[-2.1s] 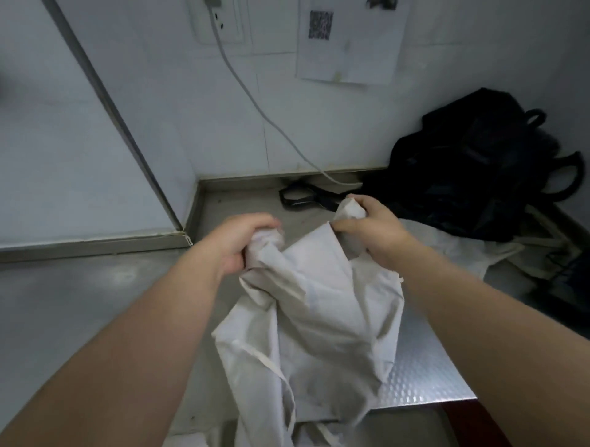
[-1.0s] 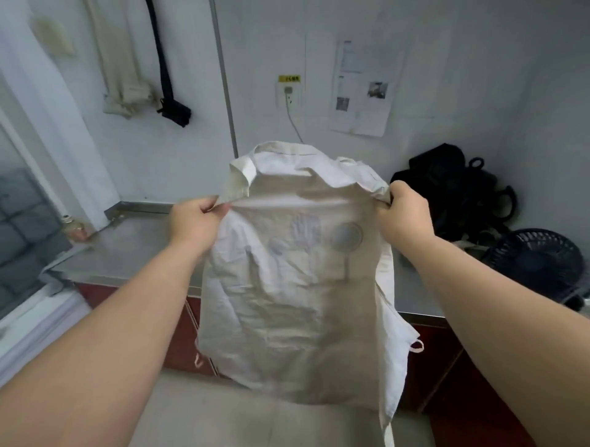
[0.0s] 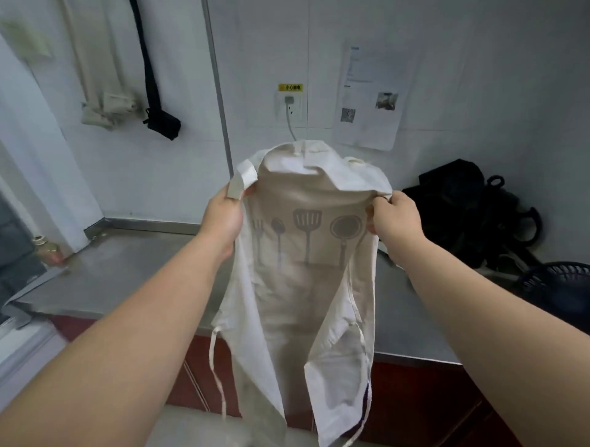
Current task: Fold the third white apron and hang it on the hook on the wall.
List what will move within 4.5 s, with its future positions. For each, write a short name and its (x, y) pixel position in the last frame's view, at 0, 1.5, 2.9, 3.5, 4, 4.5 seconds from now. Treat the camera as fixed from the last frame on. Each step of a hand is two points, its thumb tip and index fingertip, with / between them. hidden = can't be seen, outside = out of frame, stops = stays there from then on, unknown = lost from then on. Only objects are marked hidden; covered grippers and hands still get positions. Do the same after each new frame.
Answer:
white apron with utensil print: (302, 290) (295, 274) (300, 271) (304, 268) (303, 273) (302, 266)
left hand: (247, 181)/(256, 179) (260, 268)/(252, 267) (288, 267)/(295, 260) (306, 270)/(296, 263) (296, 262)/(294, 258) (299, 244)/(297, 249)
right hand: (379, 203)/(373, 208) (300, 271)/(309, 263) (301, 260)/(303, 265) (363, 234)/(376, 230) (318, 267)/(318, 263) (312, 265)/(316, 264)

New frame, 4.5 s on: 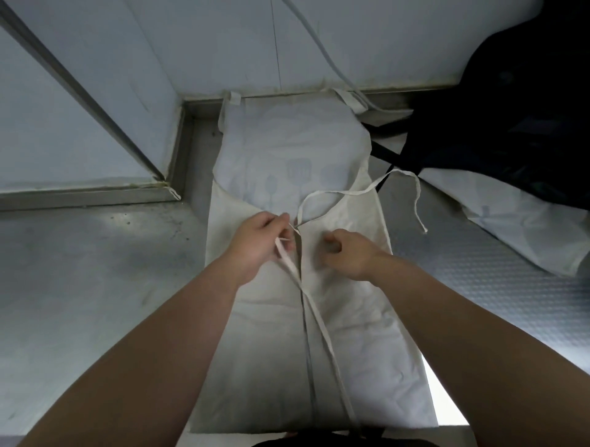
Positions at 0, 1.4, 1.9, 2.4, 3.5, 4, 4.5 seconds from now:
white apron with utensil print: (302, 258) (288, 243) (285, 253) (280, 291) (271, 265) (272, 277) (270, 267)
left hand: (290, 217)/(289, 231) (264, 244)/(260, 217) (256, 293)/(258, 278) outside/(262, 385) (258, 418)/(254, 387) outside/(252, 393) (236, 374)/(241, 379)
right hand: (320, 251)/(323, 235) (304, 223)/(307, 207) (321, 294)/(321, 280) outside/(311, 386) (303, 395)/(293, 382) (303, 438)/(289, 373) (313, 386)/(307, 378)

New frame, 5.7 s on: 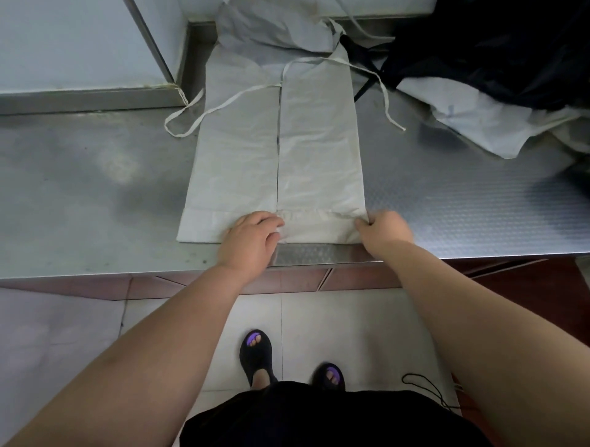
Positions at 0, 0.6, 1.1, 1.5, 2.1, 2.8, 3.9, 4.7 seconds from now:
white apron with utensil print: (278, 136) (278, 132) (272, 121) (278, 115) (279, 114) (280, 104) (281, 97) (286, 95)
left hand: (273, 231)/(281, 220) (279, 247)/(278, 219) (239, 207)/(253, 208) (212, 187)/(205, 194) (205, 190)/(212, 190) (207, 182)/(214, 180) (219, 184)/(219, 163) (221, 150)/(219, 149)
right hand: (360, 219)/(364, 234) (297, 242)/(297, 218) (317, 227)/(311, 216) (340, 191)/(350, 194) (352, 202)/(339, 185) (340, 201)/(342, 183) (328, 170)/(339, 161) (342, 155)/(340, 140)

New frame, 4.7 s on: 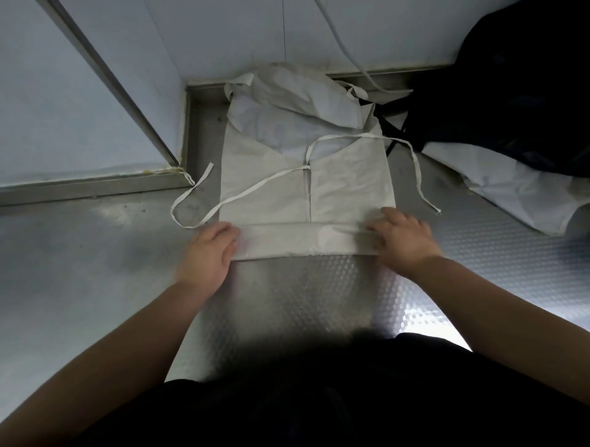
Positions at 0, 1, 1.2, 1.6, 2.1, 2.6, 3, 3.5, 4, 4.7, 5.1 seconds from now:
white apron with utensil print: (306, 175) (309, 214) (310, 217) (309, 217) (304, 225) (303, 222) (308, 225) (306, 227) (306, 207) (301, 205) (301, 206)
left hand: (237, 243)/(233, 234) (229, 287)/(232, 289) (226, 279)/(219, 286) (229, 297)/(246, 280) (259, 292)/(275, 258) (255, 288)/(264, 256) (203, 270)/(198, 260) (264, 342)/(257, 292) (248, 280)/(245, 275) (228, 259)/(220, 270) (226, 257)/(204, 282)
right hand: (373, 240)/(367, 218) (391, 280)/(402, 262) (394, 269)/(411, 257) (377, 273)/(386, 271) (339, 242)/(328, 220) (335, 238)/(339, 233) (414, 240)/(414, 208) (361, 311)/(350, 276) (363, 265)/(367, 252) (371, 235)/(375, 237) (370, 238)/(389, 234)

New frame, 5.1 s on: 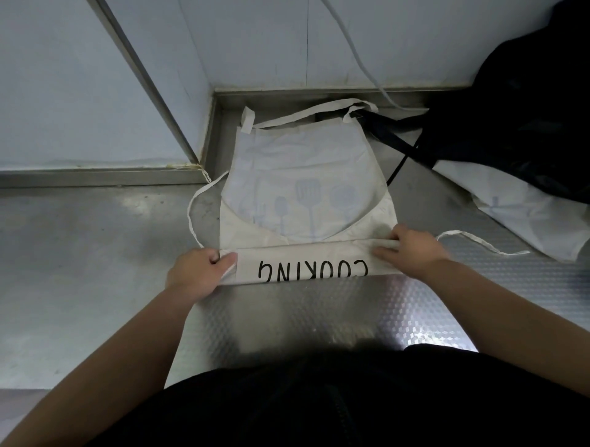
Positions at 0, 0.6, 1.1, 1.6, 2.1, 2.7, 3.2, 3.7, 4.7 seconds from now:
white apron with utensil print: (307, 210) (304, 211) (303, 209) (301, 207) (303, 221) (303, 222) (303, 224) (303, 226) (308, 247)
left hand: (231, 252)/(208, 273) (262, 267)/(259, 253) (248, 245)/(240, 244) (265, 264)/(267, 241) (259, 240)/(266, 215) (255, 259)/(241, 223) (266, 258)/(264, 247) (266, 245)/(282, 216) (271, 240)/(261, 232)
right hand: (372, 247)/(391, 245) (353, 278)/(357, 245) (365, 243)/(375, 234) (352, 241)/(362, 240) (358, 230)/(366, 221) (342, 258)/(359, 220) (348, 259)/(359, 250) (342, 238)/(330, 211) (344, 235)/(361, 227)

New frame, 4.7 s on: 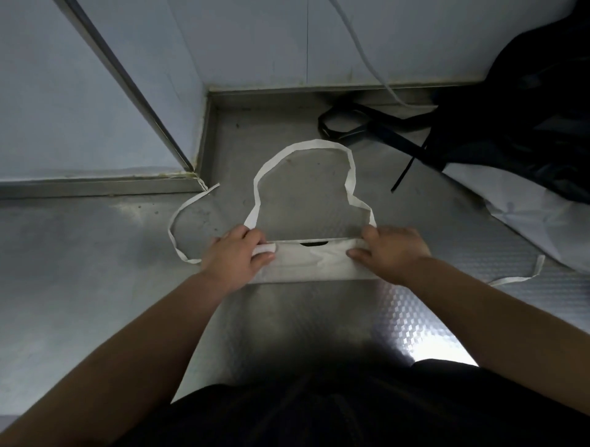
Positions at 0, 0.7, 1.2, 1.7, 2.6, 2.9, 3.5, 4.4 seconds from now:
white apron with utensil print: (312, 258) (306, 256) (307, 255) (311, 254) (318, 254) (331, 253) (313, 256) (305, 256)
left hand: (272, 252)/(262, 242) (222, 270)/(201, 247) (265, 245)/(231, 249) (265, 251)/(250, 252) (296, 256)/(288, 228) (294, 259)/(286, 230) (307, 284)/(286, 227) (303, 256)/(302, 242)
right hand: (349, 247)/(367, 236) (315, 259)/(317, 235) (315, 258)/(317, 235) (315, 258)/(316, 236) (318, 257)/(323, 232) (385, 237)/(434, 251) (350, 257)/(344, 250) (309, 246)/(312, 258)

